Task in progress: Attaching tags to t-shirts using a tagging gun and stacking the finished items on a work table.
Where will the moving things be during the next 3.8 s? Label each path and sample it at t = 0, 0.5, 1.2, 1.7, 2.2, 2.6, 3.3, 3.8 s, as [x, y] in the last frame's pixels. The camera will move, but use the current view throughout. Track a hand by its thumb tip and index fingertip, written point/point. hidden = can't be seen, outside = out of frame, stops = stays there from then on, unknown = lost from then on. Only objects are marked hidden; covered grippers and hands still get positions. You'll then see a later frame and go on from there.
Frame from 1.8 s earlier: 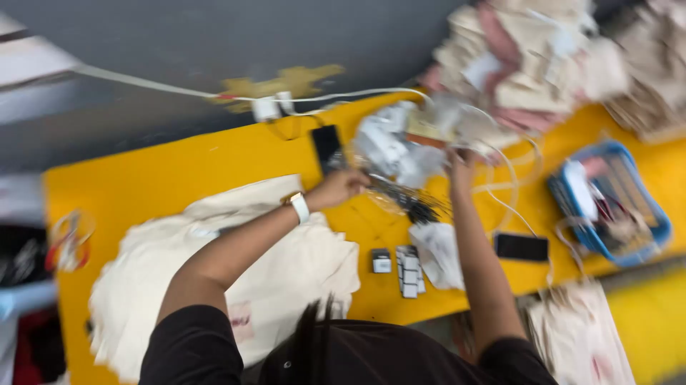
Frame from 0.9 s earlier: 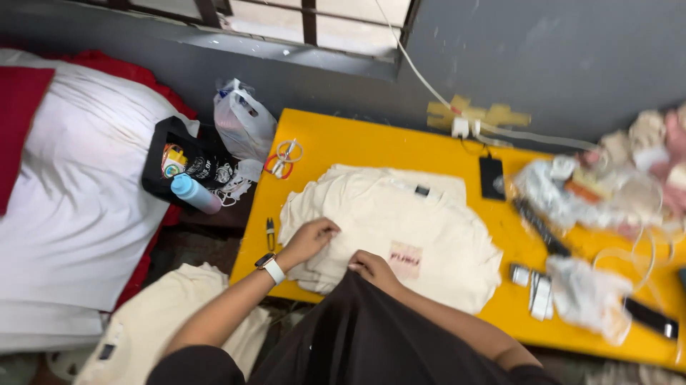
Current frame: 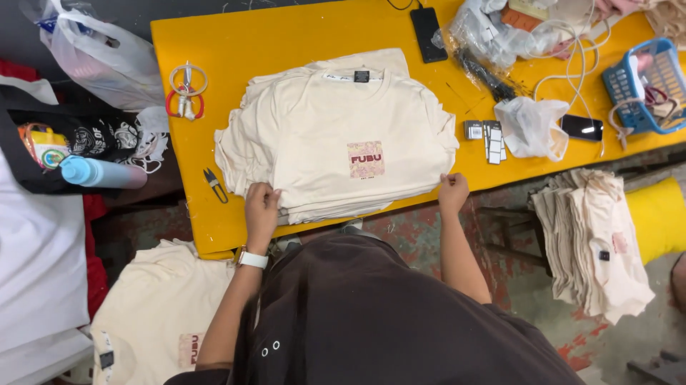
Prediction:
cream FUBU t-shirt: [354, 139] [378, 85] [358, 114] [340, 152] stops
small barcode hang tag: hidden hidden hidden [472, 127] [471, 130] [427, 139] [422, 146] [410, 121]
long black and white hang tag: hidden hidden hidden [496, 136] [496, 136] [496, 136] [472, 138] [410, 135]
left hand: [276, 187]/[272, 195] [218, 110]/[179, 104] [235, 193]/[234, 181] [326, 171]/[328, 166] [370, 164]/[367, 155] [426, 143]/[422, 138] [419, 141]/[415, 139] [403, 117]/[398, 103]
right hand: [445, 173]/[448, 177] [561, 55]/[573, 39] [509, 134]/[503, 121] [465, 133]/[470, 133] [467, 136]/[480, 135] [440, 143]/[439, 141] [476, 143]/[478, 143] [450, 92]/[455, 87]

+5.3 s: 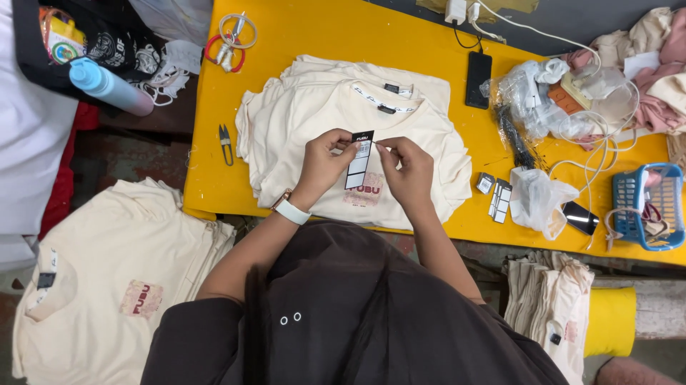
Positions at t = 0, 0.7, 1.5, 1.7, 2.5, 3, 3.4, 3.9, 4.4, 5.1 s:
small barcode hang tag: [362, 144] [356, 144] hidden hidden [392, 159] [392, 159] [392, 159] [386, 152] [382, 136] [384, 135]
long black and white hang tag: [358, 163] [351, 149] hidden hidden [377, 169] [377, 169] [377, 169] [374, 163] [372, 157] [373, 153]
thin black tag string: [379, 144] [366, 145] hidden hidden [398, 130] [394, 130] [394, 136] [384, 127] [375, 113] [373, 114]
left hand: [356, 145]/[356, 139] [348, 148]/[351, 144] [369, 164]/[371, 160] [388, 162]/[395, 151] [380, 116]/[377, 121] [381, 117]/[380, 119] [381, 120]/[381, 119] [391, 170]/[395, 172] [370, 113]/[370, 110] [370, 116]/[372, 115]
right hand: [379, 145]/[378, 143] [367, 150]/[366, 148] [376, 165]/[371, 159] [393, 155]/[387, 154] [401, 126]/[407, 111] [391, 124]/[393, 106] [393, 126]/[404, 115] [371, 106]/[375, 104] [381, 106]/[382, 95] [376, 109]/[372, 107]

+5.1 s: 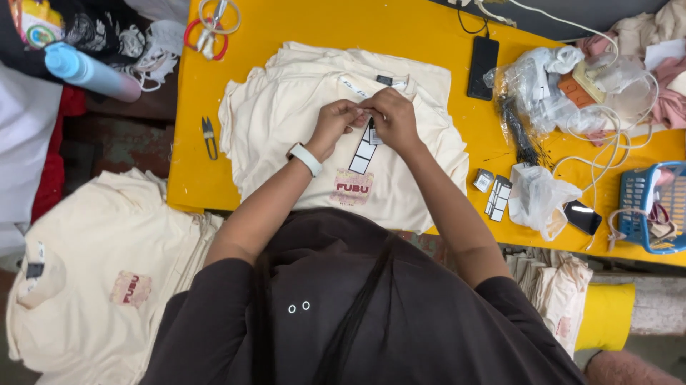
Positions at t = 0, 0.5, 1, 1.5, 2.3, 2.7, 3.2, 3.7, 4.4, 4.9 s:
cream FUBU t-shirt: [356, 158] [355, 154] [354, 162] [213, 310] [102, 257] stops
cream FUBU t-shirt: hidden hidden hidden [356, 159] [356, 159] [356, 159] [368, 154] [384, 153] [386, 91] [349, 146]
thin black tag string: [364, 111] [376, 120] hidden hidden hidden hidden hidden hidden hidden hidden
left hand: [361, 113]/[364, 112] [238, 177]/[234, 178] [228, 213]/[216, 217] outside outside [195, 304]/[197, 297] [286, 190]/[273, 176] [336, 212]/[338, 187] [211, 100]/[226, 90] [354, 184]/[359, 174]
right hand: [365, 109]/[360, 107] [450, 184]/[457, 191] [493, 209]/[490, 209] [270, 189]/[267, 183] [196, 283]/[186, 277] [265, 291]/[263, 289] [446, 201]/[456, 205] [527, 191]/[537, 197] [556, 182]/[557, 177] [472, 185]/[484, 190]

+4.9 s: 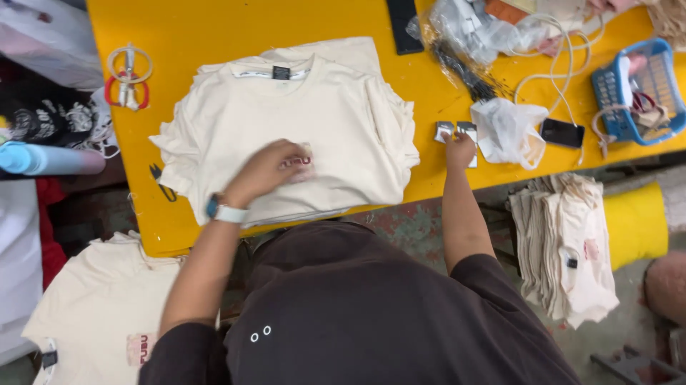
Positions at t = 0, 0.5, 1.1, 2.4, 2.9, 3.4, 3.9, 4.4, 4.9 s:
small barcode hang tag: [444, 132] [394, 143] [375, 143] [270, 124] [265, 119] [261, 102] [286, 77] [287, 81] [298, 86]
long black and white hang tag: [468, 139] [468, 139] [481, 150] [275, 147] [270, 141] [266, 126] [288, 102] [288, 108] [298, 96]
thin black tag string: hidden hidden hidden hidden hidden [524, 39] [334, 70] [296, 74] [304, 81]
left hand: [299, 169]/[302, 158] [391, 145]/[386, 134] [375, 141]/[371, 140] [267, 121]/[258, 112] [261, 114]/[251, 104] [262, 102]/[251, 88] [283, 75]/[268, 54] [283, 80]/[274, 64] [296, 93]/[296, 83]
right hand: [441, 132]/[455, 133] [408, 146]/[409, 139] [481, 156]/[488, 158] [445, 108]/[452, 116] [529, 90]/[535, 84] [523, 33]/[534, 30] [337, 69]/[343, 56] [296, 73]/[294, 72] [304, 85]/[303, 85]

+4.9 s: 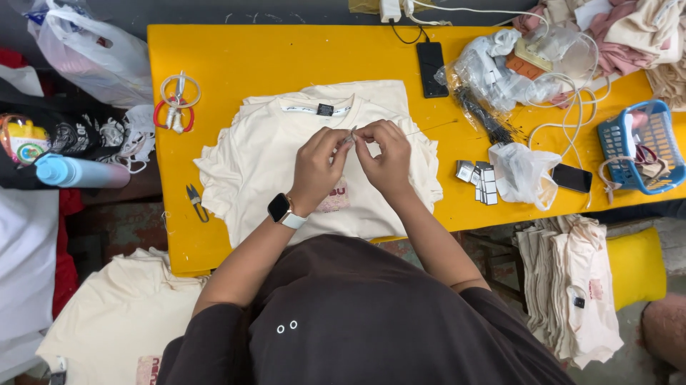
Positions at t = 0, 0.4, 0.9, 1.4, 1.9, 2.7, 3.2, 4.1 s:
small barcode hang tag: [349, 137] [349, 145] [349, 153] [349, 160] [349, 160] [349, 160] [349, 160] [348, 148]
long black and white hang tag: [345, 143] [343, 155] [341, 168] [339, 178] [339, 178] [339, 178] [339, 178] hidden
thin black tag string: [356, 133] [366, 151] [375, 168] [347, 130] [358, 170] [360, 173] [363, 173] [338, 134]
left hand: [348, 144]/[350, 135] [368, 161]/[375, 160] [369, 181]/[374, 183] [322, 122]/[319, 110] [317, 137]/[316, 130] [320, 125]/[323, 122] [322, 125]/[324, 122] [362, 164]/[365, 165]
right hand: [355, 136]/[355, 137] [370, 158]/[365, 150] [396, 153]/[396, 147] [343, 115]/[342, 105] [342, 128]/[344, 115] [337, 125]/[336, 110] [338, 128]/[338, 105] [308, 112]/[308, 108]

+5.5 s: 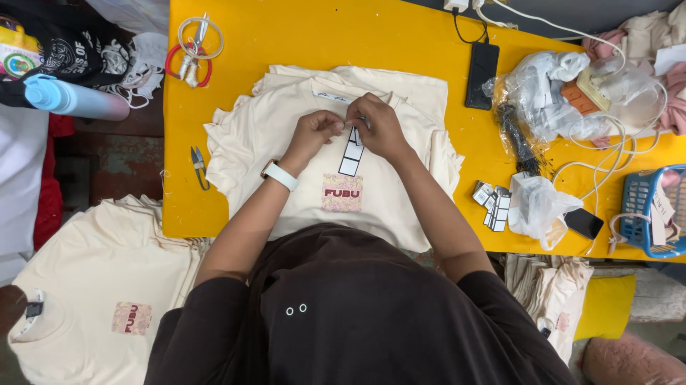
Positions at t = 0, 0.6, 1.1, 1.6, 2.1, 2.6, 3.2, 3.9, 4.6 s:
cream FUBU t-shirt: [341, 169] [341, 169] [341, 158] [339, 173] [267, 334] [30, 383] [97, 308] stops
cream FUBU t-shirt: hidden hidden hidden hidden [357, 189] [357, 189] [357, 189] [357, 189] [396, 179]
small barcode hang tag: [357, 137] [362, 123] [366, 113] [364, 121] hidden hidden hidden hidden hidden
long black and white hang tag: [352, 156] [354, 148] [353, 134] [350, 142] [242, 260] outside hidden hidden hidden
thin black tag string: [349, 123] [346, 110] [347, 94] hidden hidden hidden hidden hidden hidden
left hand: [340, 126]/[342, 122] [339, 118]/[340, 116] [212, 188]/[213, 185] [211, 212]/[209, 216] outside outside outside [308, 225]/[309, 219] [256, 199]/[261, 194]
right hand: [349, 119]/[349, 118] [340, 115]/[341, 113] [460, 151]/[470, 151] [453, 217]/[457, 220] [371, 246]/[376, 241] [50, 241]/[29, 242] [237, 284]/[230, 273] [386, 250]/[389, 245] [547, 164]/[558, 161]

